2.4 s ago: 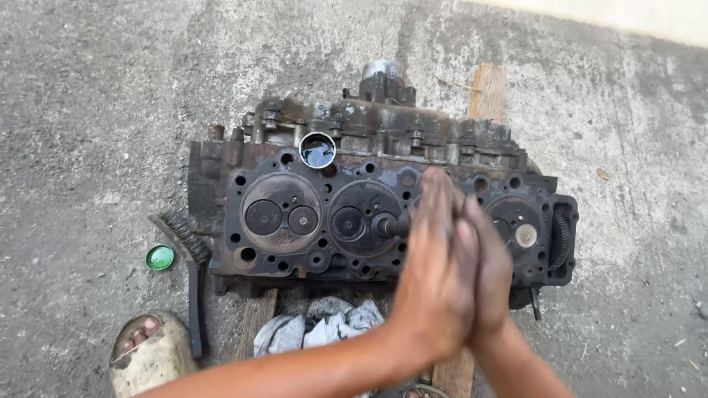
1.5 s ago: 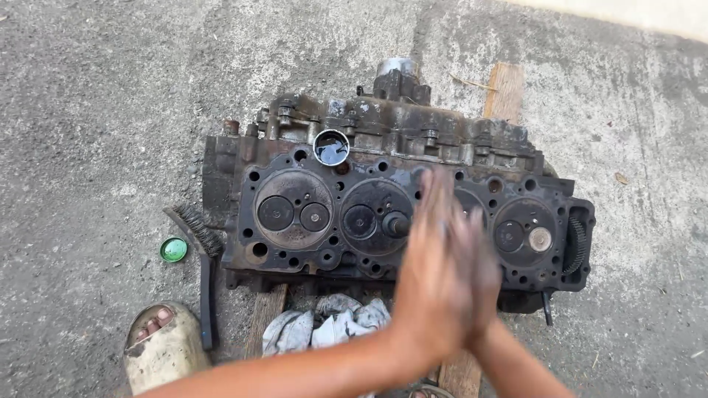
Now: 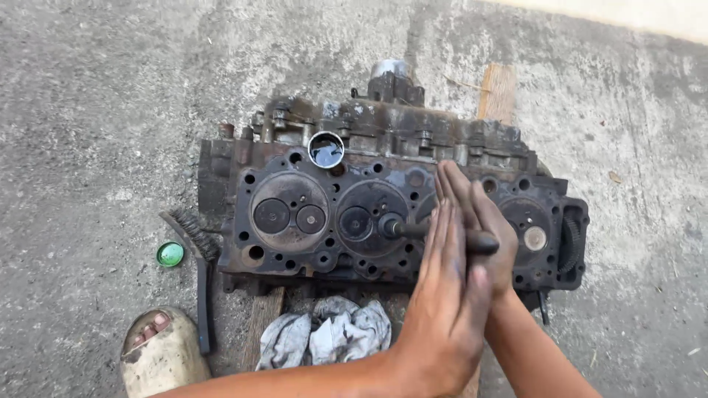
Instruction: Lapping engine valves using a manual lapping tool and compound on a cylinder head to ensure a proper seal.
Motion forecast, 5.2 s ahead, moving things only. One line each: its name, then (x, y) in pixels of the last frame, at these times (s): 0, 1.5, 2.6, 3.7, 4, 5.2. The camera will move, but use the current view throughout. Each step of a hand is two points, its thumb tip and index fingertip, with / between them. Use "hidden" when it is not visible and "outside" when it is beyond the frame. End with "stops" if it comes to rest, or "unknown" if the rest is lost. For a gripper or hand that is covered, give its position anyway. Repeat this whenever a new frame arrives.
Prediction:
dark valve lapping stick with suction cup: (425, 232) (397, 225) (391, 228) (409, 227) (407, 229) (459, 246)
left hand: (480, 265)/(460, 208) (447, 205)/(440, 161) (432, 199)/(422, 160) (467, 235)/(448, 174) (455, 230)/(442, 181) (465, 241)/(451, 190)
right hand: (483, 191)/(446, 167) (485, 208)/(445, 175) (448, 240)/(439, 198) (479, 218)/(446, 186) (467, 224)/(439, 183) (454, 238)/(435, 195)

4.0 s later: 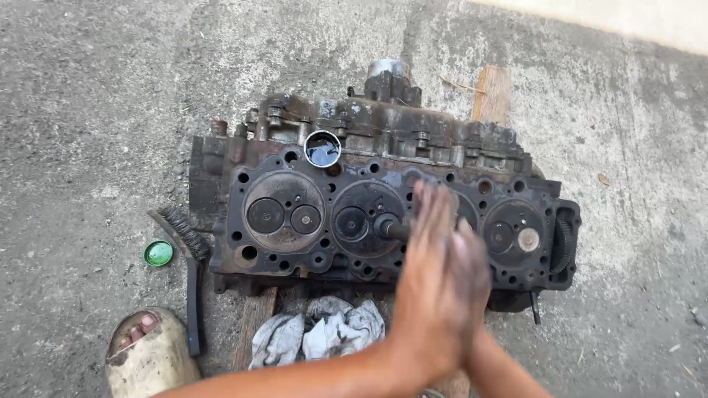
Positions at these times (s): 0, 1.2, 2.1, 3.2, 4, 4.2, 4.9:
dark valve lapping stick with suction cup: (399, 230) (451, 247) hidden (435, 222) (450, 230) (455, 231) (443, 234)
stained white rag: (319, 334) (319, 334) (319, 334) (319, 334) (330, 337) (332, 334) (341, 369)
left hand: (448, 233)/(434, 182) (459, 244)/(443, 190) (475, 266)/(453, 203) (481, 262)/(457, 195) (365, 382)/(350, 378) (351, 387)/(342, 366) (391, 300)/(380, 308)
right hand: (459, 225)/(430, 183) (446, 239)/(426, 195) (452, 239)/(438, 184) (500, 171)/(469, 136) (448, 247)/(457, 221) (451, 242)/(465, 220) (422, 235)/(446, 225)

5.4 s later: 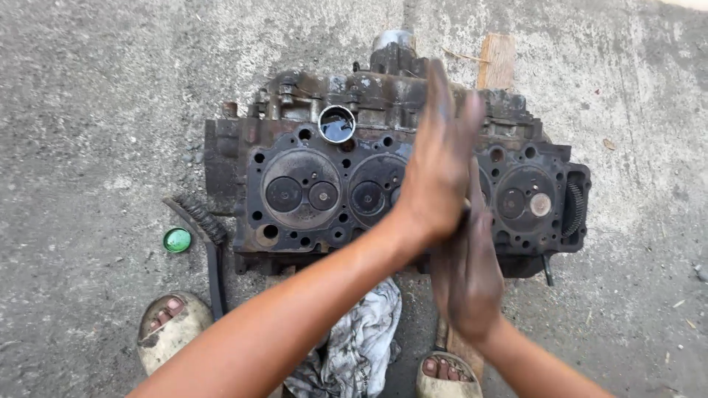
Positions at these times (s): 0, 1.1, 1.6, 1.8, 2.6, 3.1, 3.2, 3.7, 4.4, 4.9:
dark valve lapping stick with suction cup: (461, 207) (405, 195) (460, 203) (419, 202) (466, 207) (438, 211) (440, 210) (448, 211) (475, 218) (449, 232)
left hand: (478, 129)/(475, 74) (476, 161)/(450, 122) (462, 151)/(441, 105) (482, 201)/(456, 130) (457, 164)/(440, 123) (446, 177)/(424, 131) (460, 188)/(435, 137) (452, 163)/(431, 117) (481, 204)/(453, 149) (453, 185)/(435, 143)
right hand: (479, 211)/(457, 156) (475, 153)/(450, 119) (468, 178)/(444, 144) (476, 157)/(459, 126) (481, 172)/(450, 140) (462, 195)/(434, 152) (468, 192)/(438, 151) (465, 196)/(428, 184) (475, 183)/(450, 149) (465, 198)/(437, 165)

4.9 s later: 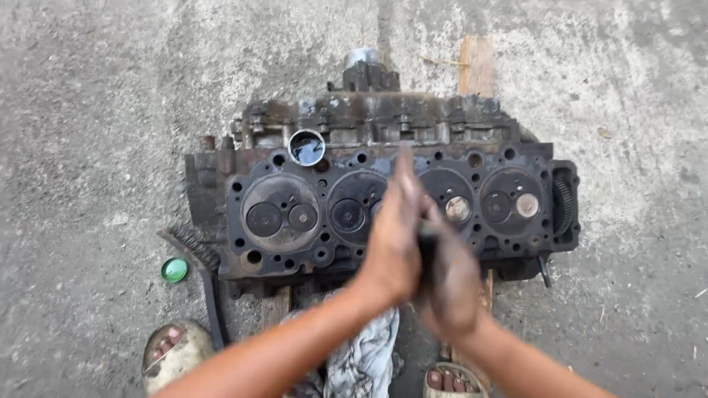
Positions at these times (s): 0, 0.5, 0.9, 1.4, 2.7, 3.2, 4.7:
dark valve lapping stick with suction cup: (425, 232) (440, 220) (428, 210) (412, 224) (353, 217) (313, 202) (338, 268)
stained white rag: (360, 354) (360, 354) (360, 354) (360, 354) (360, 354) (360, 354) outside
left hand: (411, 186)/(404, 144) (403, 188)/(399, 151) (442, 229)/(421, 178) (389, 164)/(391, 130) (360, 207)/(354, 208) (351, 216)/(345, 220) (345, 217)/(358, 203)
right hand: (438, 196)/(411, 165) (439, 191)/(413, 162) (459, 155)/(442, 131) (421, 221)/(393, 176) (520, 168)/(497, 149) (602, 204)/(567, 188) (389, 395)/(384, 331)

